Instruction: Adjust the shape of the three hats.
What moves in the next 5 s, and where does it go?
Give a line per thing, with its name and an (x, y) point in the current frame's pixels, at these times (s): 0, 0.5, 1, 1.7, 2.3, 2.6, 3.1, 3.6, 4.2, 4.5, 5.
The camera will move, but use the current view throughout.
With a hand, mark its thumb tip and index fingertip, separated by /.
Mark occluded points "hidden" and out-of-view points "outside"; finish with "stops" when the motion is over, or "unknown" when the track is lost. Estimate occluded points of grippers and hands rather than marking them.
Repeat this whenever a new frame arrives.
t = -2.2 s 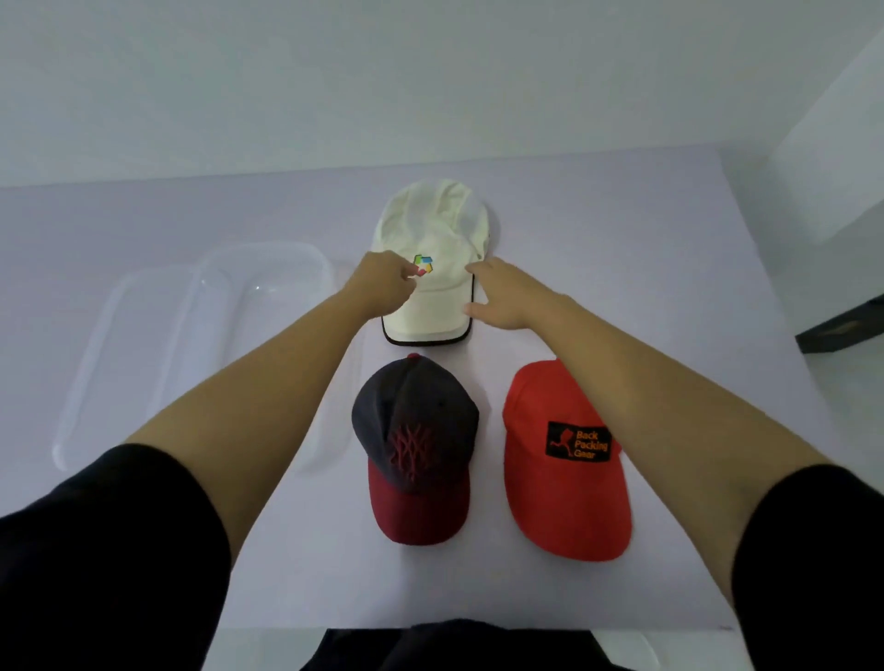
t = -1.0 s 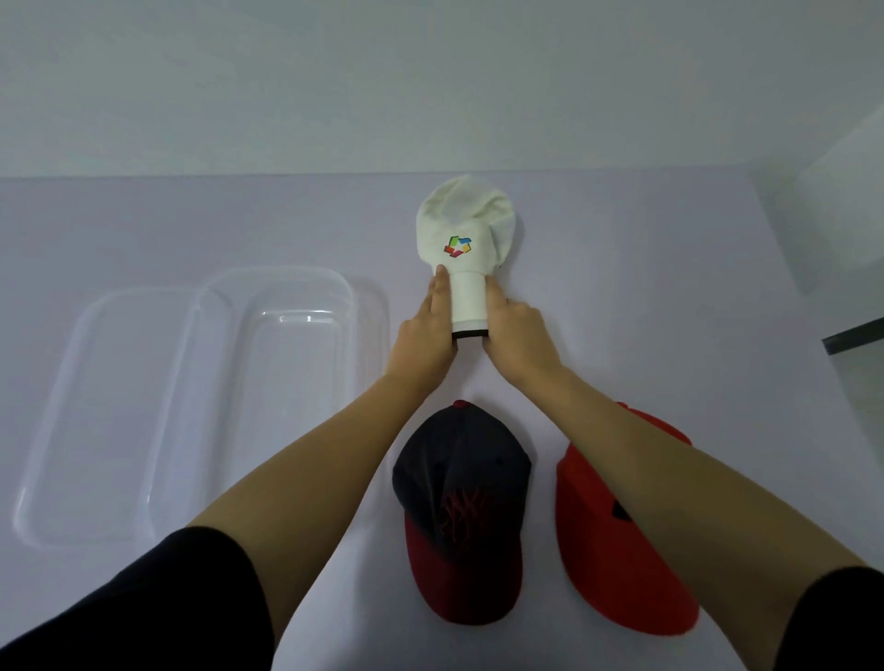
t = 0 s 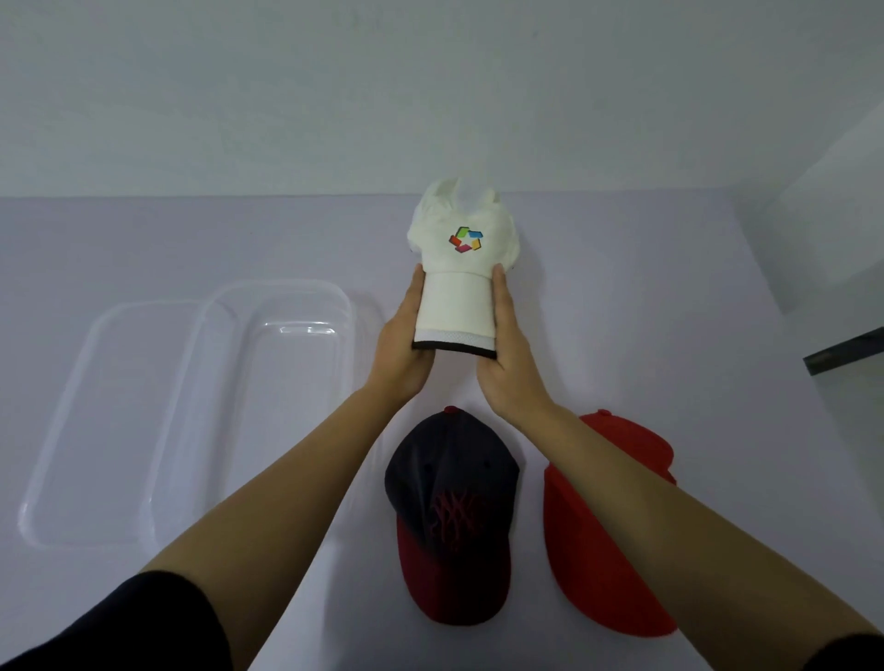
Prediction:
white cap with colorful star logo: (461, 260) (455, 246) (471, 259) (461, 283) (453, 302) (454, 294) (458, 319) (471, 302) (468, 307) (467, 303) (461, 302)
left hand: (447, 309)/(426, 264) (448, 294)/(432, 277) (425, 326)/(429, 266) (435, 309)/(431, 274) (427, 336)/(437, 301) (395, 281)/(377, 245) (447, 256)/(440, 277) (465, 223)/(451, 256) (455, 223)/(441, 258) (452, 218)/(443, 253) (434, 209)/(402, 201)
right hand: (463, 338)/(494, 268) (449, 316)/(485, 254) (485, 331)/(502, 263) (466, 363)/(498, 279) (459, 374)/(438, 311) (499, 340)/(441, 327) (504, 349)/(449, 347) (544, 275)/(503, 273) (499, 269)/(474, 269) (502, 271)/(470, 272) (521, 263)/(470, 270)

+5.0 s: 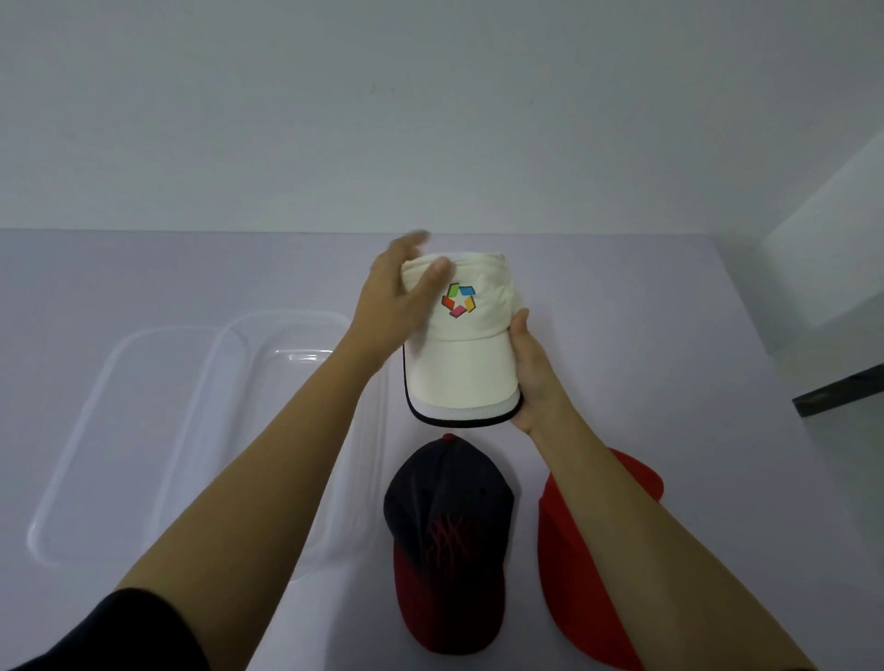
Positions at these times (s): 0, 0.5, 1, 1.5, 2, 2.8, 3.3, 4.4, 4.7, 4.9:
white cap with colorful star logo: (461, 335) (458, 316) (459, 358) (458, 361) (461, 369) stops
left hand: (438, 252)/(410, 244) (417, 311)/(438, 311) (423, 369)/(431, 372) (410, 317)/(409, 302) (433, 324)/(433, 323) (438, 324)/(442, 326) (440, 315)/(437, 329) (405, 305)/(406, 287) (486, 312)/(479, 296) (552, 375)/(529, 366)
right hand: (517, 301)/(471, 306) (485, 323)/(473, 320) (476, 373)/(490, 355) (502, 325)/(504, 297) (482, 340)/(493, 331) (480, 331)/(473, 328) (472, 323)/(485, 336) (515, 311)/(510, 297) (564, 315)/(554, 296) (616, 369)/(594, 362)

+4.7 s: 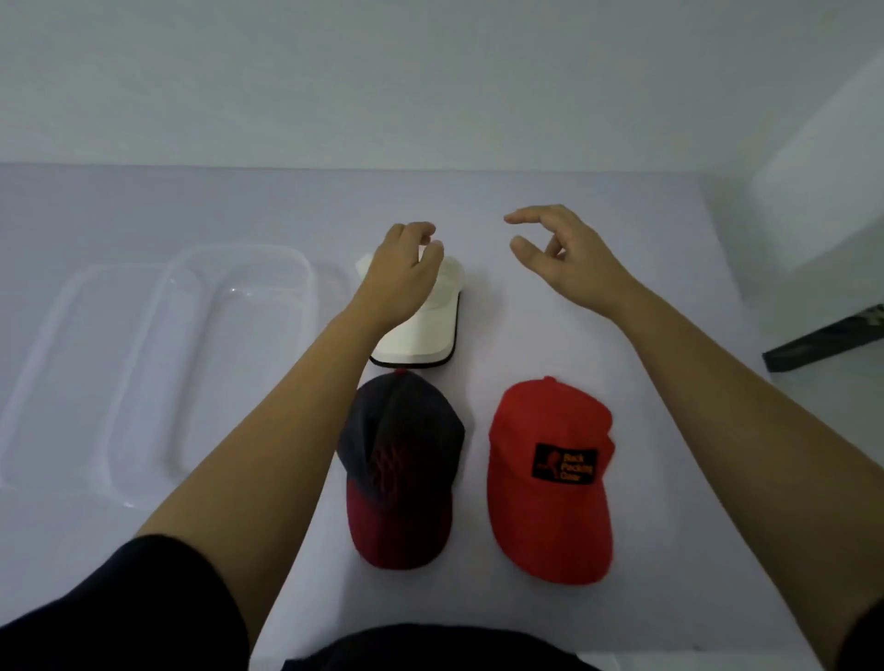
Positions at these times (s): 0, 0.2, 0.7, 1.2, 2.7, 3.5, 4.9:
red cap with black patch: (551, 477) (551, 477) (552, 479) (558, 478) (580, 472) (577, 469) (571, 471)
left hand: (433, 238)/(431, 224) (501, 305)/(484, 299) (512, 395)/(520, 404) (503, 384)/(516, 412) (559, 364)/(557, 405) (532, 385)/(529, 419) (527, 389)/(533, 408)
right hand: (512, 239)/(504, 219) (565, 297)/(545, 292) (594, 411)/(578, 415) (608, 393)/(591, 433) (617, 374)/(604, 403) (617, 368)/(616, 402) (604, 370)/(601, 404)

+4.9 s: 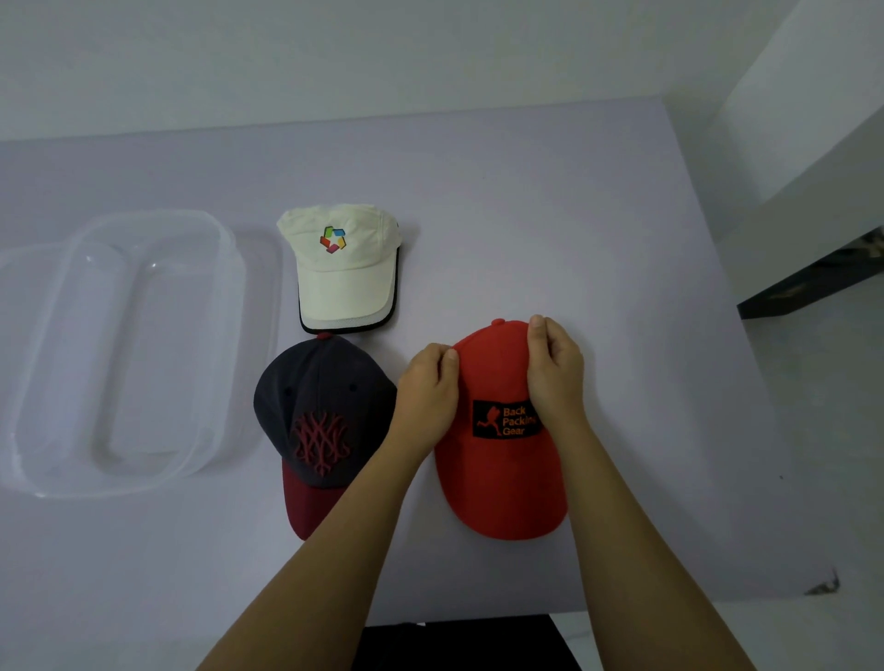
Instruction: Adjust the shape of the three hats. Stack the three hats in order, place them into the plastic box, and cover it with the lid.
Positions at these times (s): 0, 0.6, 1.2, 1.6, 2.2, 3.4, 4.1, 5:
dark gray cap with maroon brim: (323, 433) (323, 433) (323, 433) (323, 433) (323, 433) (323, 433) (316, 440) outside
left hand: (453, 344)/(462, 364) (453, 330)/(453, 363) (447, 327)/(449, 360) (460, 340)/(449, 320) (543, 342)/(530, 348) (426, 418)/(393, 360) (292, 389)/(290, 395) outside/(31, 339)
right hand: (536, 317)/(533, 354) (534, 328)/(533, 366) (559, 326)/(530, 350) (554, 357)/(541, 351) (556, 395)/(546, 388) (561, 412)/(589, 379) (287, 441)/(365, 370) outside/(26, 309)

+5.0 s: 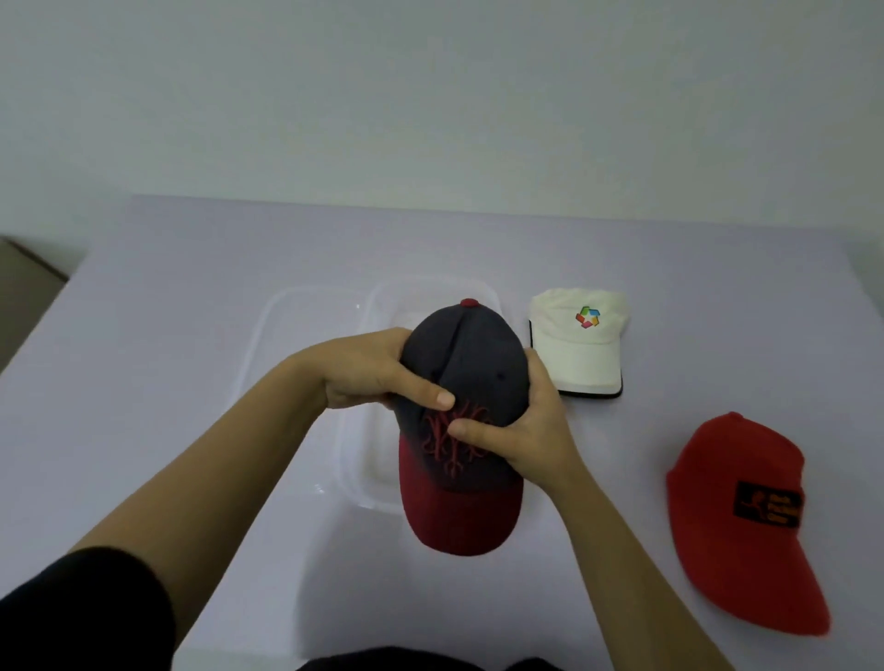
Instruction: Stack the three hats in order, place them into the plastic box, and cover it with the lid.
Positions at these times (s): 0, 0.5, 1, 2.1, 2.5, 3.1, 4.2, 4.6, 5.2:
dark gray cap with maroon brim: (461, 426) (429, 383) (430, 419) (428, 419) (428, 419) (428, 419) (428, 419) (424, 419) (413, 425)
red cap with black patch: (746, 517) (746, 517) (746, 517) (746, 517) (746, 518) (746, 517) (385, 250) (410, 229) (424, 333)
left hand: (448, 401)/(467, 377) (423, 362)/(438, 347) (433, 393)/(435, 349) (754, 443)/(700, 405) (765, 477)/(758, 460) (756, 463)/(759, 456) (386, 213)/(401, 197) (408, 197)/(423, 181) (428, 312)/(438, 313)
right hand: (446, 428)/(481, 354) (487, 420)/(508, 402) (495, 434)/(507, 409) (754, 505)/(824, 460) (748, 517)/(793, 465) (749, 516)/(797, 458) (427, 414)/(467, 350) (431, 418)/(454, 366) (435, 417)/(430, 367)

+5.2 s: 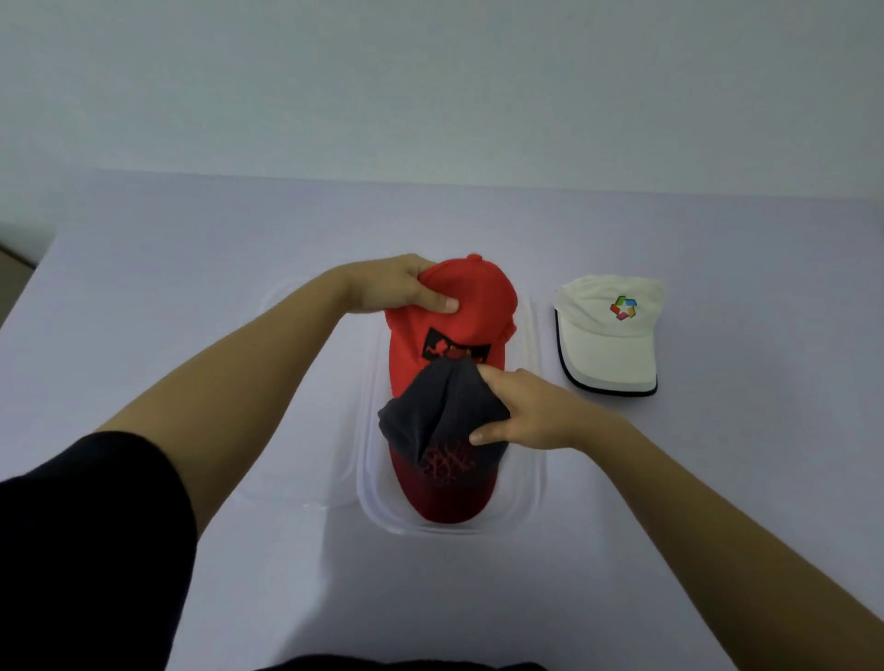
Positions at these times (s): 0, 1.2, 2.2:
dark gray cap with maroon brim: (443, 440) (454, 434) (464, 430)
red cap with black patch: (450, 336) (457, 328) (480, 325)
left hand: (456, 313)/(466, 313) (437, 384)/(425, 356) (465, 336)/(443, 283)
right hand: (469, 432)/(458, 373) (465, 433)/(496, 346) (531, 393)/(578, 328)

